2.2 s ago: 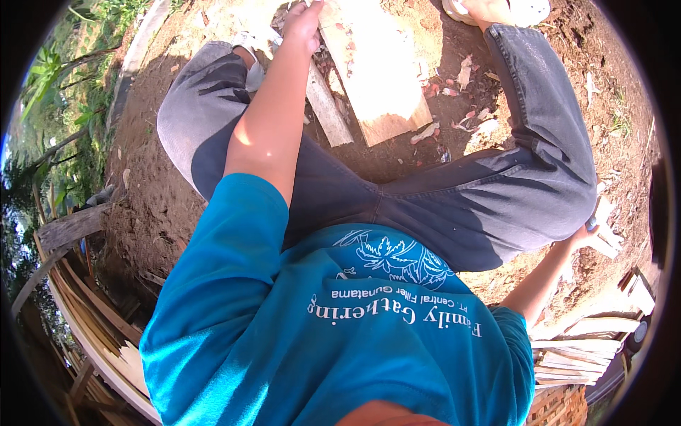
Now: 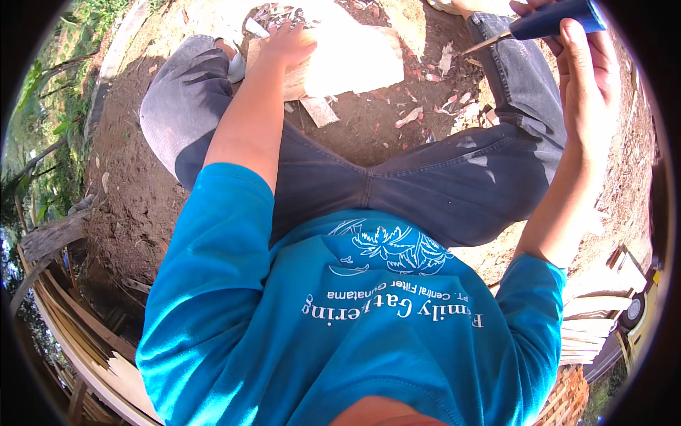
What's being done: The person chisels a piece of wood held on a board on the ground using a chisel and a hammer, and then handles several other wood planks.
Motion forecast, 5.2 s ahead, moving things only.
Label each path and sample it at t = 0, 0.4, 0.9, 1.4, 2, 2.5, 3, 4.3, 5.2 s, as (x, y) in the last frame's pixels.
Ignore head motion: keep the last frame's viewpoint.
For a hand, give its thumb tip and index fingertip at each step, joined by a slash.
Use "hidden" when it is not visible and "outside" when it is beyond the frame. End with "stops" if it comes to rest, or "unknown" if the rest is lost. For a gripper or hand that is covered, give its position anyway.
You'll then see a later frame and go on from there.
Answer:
blue-handled chisel: (537, 24) (439, 24) (410, 35) (402, 45) (404, 48) (388, 51) hidden (333, 16) hidden
wooden-handled hammer: hidden hidden hidden hidden hidden hidden hidden (498, 282) (578, 246)
broad wooden slab with bark edge: (330, 62) (325, 64) (330, 77) (336, 87) (334, 87) (331, 91) (338, 91) (356, 108) (356, 108)
left hand: (312, 45)/(298, 22) (297, 34)/(297, 26) (309, 49)/(294, 45) (327, 46)/(326, 32) (319, 43)/(317, 39) (318, 60)/(317, 57) (331, 53)/(329, 47) (348, 27)/(343, 16) (357, 34)/(353, 23)
right hand: (569, 34)/outside (454, 18)/(447, 2) (418, 42)/(409, 24) (408, 54)/(395, 31) (400, 51)/(394, 33) (393, 57)/(388, 42) (395, 57)/(388, 41) (517, 290)/(513, 290) (587, 241)/(586, 224)

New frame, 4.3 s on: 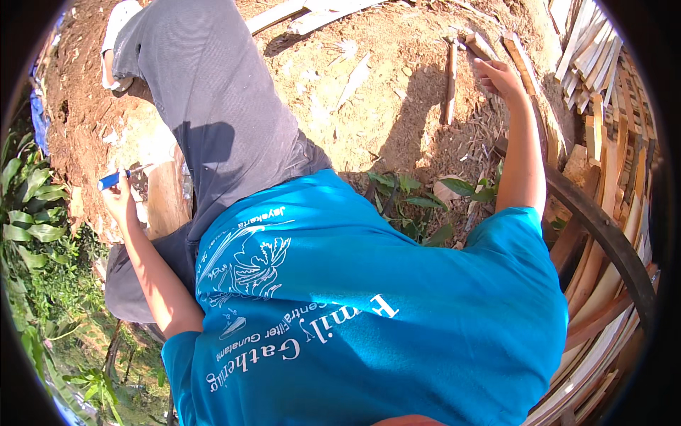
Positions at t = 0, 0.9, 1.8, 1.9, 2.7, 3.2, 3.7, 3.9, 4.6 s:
wooden-handled hammer: (451, 81) outside (131, 162) (122, 170) (124, 172) (136, 171) (147, 178) (145, 182) (150, 172)
left hand: (122, 170)/(117, 169) (124, 168)/(119, 168) (130, 174)/(128, 177) (130, 177)/(129, 180) (124, 165)/(116, 157) (123, 155)/(116, 149) (131, 163)/(125, 154) stops
right hand: (472, 60)/(474, 67) outside (100, 147)/(105, 150) (92, 161)/(99, 164) (89, 173)/(93, 171) (104, 161)/(108, 161) (134, 174)/(129, 172) (125, 178)/(112, 174) (120, 176)/(108, 168)

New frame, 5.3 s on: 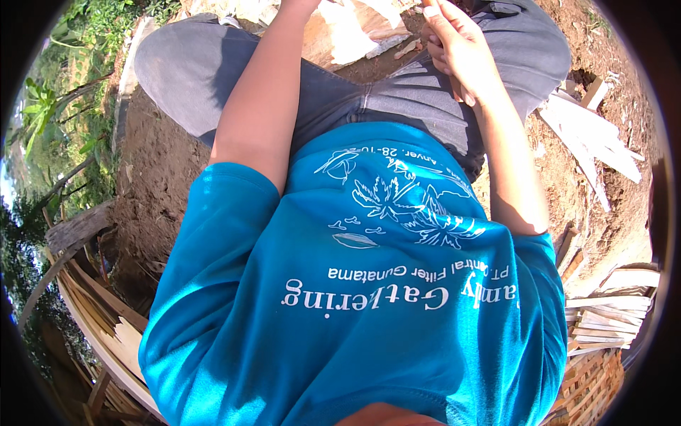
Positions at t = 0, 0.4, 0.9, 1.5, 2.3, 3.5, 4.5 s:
wooden-handled hammer: (442, 37) (445, 35) (442, 32) (444, 29) (413, 1) (430, 22) (450, 30)
right hand: (426, 6)/(412, 3) (435, 8)/(422, 9) (432, 17)/(418, 4) (429, 6)/outside outside outside (445, 28)/(434, 7)

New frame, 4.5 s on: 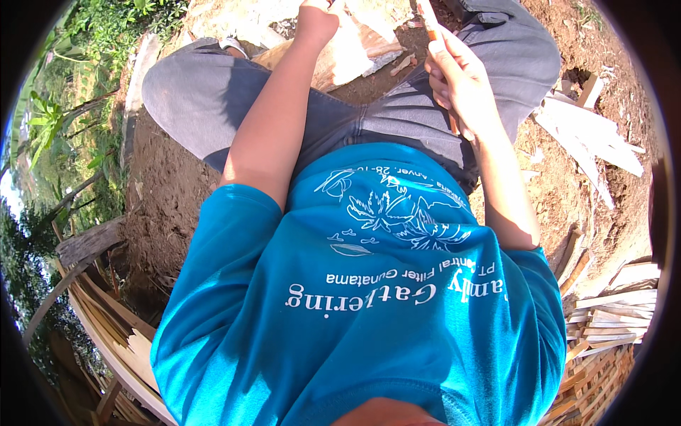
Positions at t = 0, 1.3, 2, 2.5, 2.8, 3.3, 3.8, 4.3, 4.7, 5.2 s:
wooden-handled hammer: (437, 48) outside outside outside outside outside outside outside outside outside
left hand: outside outside outside outside outside outside (349, 0)/outside outside outside outside
right hand: (431, 47)/(421, 25) (401, 25)/(400, 17) outside outside outside outside (385, 0)/outside outside (389, 1)/outside outside

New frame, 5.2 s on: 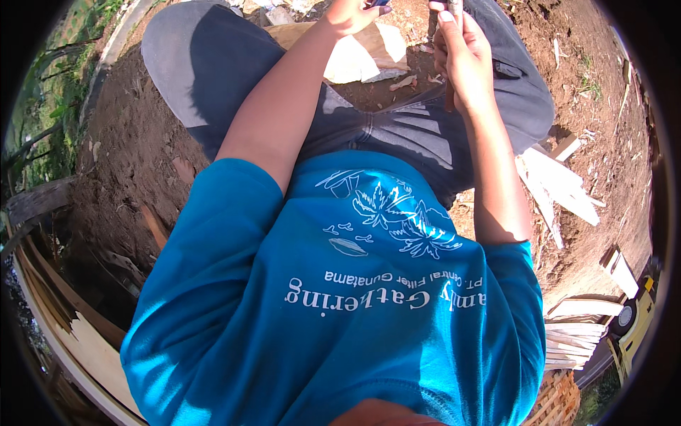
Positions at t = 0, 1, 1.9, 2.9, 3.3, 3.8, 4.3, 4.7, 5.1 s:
blue-handled chisel: (377, 3) (460, 6) (469, 251) (475, 243) stops
wooden-handled hammer: (454, 21) (527, 44) (502, 256) (507, 273) stops
short rough wooden block: hidden (520, 287) (520, 287) (520, 264) (574, 245) outside hidden hidden outside
thick pale wooden block: hidden (531, 307) (531, 307) (531, 307) (531, 307) (531, 307) (534, 321) (535, 306) (536, 309)
left hand: (377, 3)/outside (418, 5)/outside (492, 403)/(494, 412) (560, 292)/(531, 250) (516, 223)/(542, 185) unknown
right hand: (440, 13)/(432, 8) (475, 7)/(485, 16) (493, 235)/(483, 248) (512, 262)/(523, 265) (563, 223)/(577, 205) (537, 277)/(537, 287) (528, 283)/(528, 290) (515, 293)/(514, 306) (527, 302)/(522, 300)

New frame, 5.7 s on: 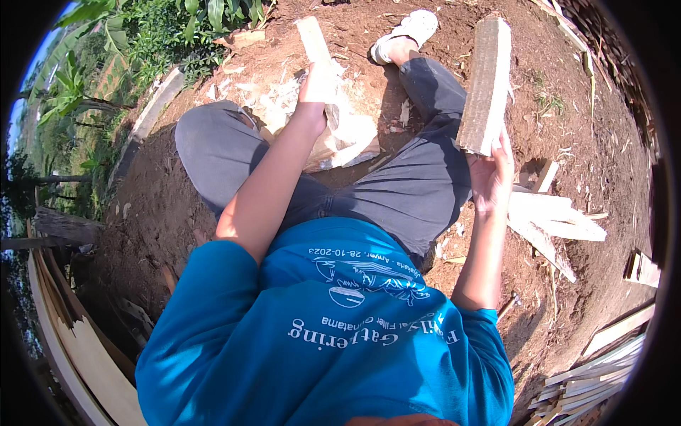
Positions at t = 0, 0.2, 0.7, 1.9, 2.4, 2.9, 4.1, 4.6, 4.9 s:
short rough wooden block: (322, 75) (298, 79) (291, 96) (292, 96) (290, 106) (287, 108) (294, 102) stops
thick pale wooden block: (484, 85) (357, 62) (318, 84) (329, 86) (292, 98) (273, 109) (265, 108) (315, 103) (320, 102)
thin pale wooden plank: (567, 217) (567, 217) (567, 217) (567, 217) (567, 217) (567, 217) (558, 188) (413, 81) (335, 93)
short wide pale plank: (538, 207) (538, 207) (538, 207) (538, 207) (538, 207) (531, 206) (558, 189) stops
left hand: (314, 61)/(334, 69) (292, 66)/(312, 69) (287, 77)/(308, 78) (311, 83)/(315, 78) (297, 85)/(301, 92) (289, 93)/(291, 97) (285, 89)/(292, 93) (311, 90)/(309, 86) (311, 92)/(309, 85)
right hand: (498, 145)/(495, 123) (377, 114)/(378, 90) (342, 138)/(340, 111) (340, 142)/(340, 111) (522, 149)/(524, 145) (531, 193)/(540, 217) (560, 185)/(562, 184) (417, 76)/(415, 63) (334, 102)/(331, 87)

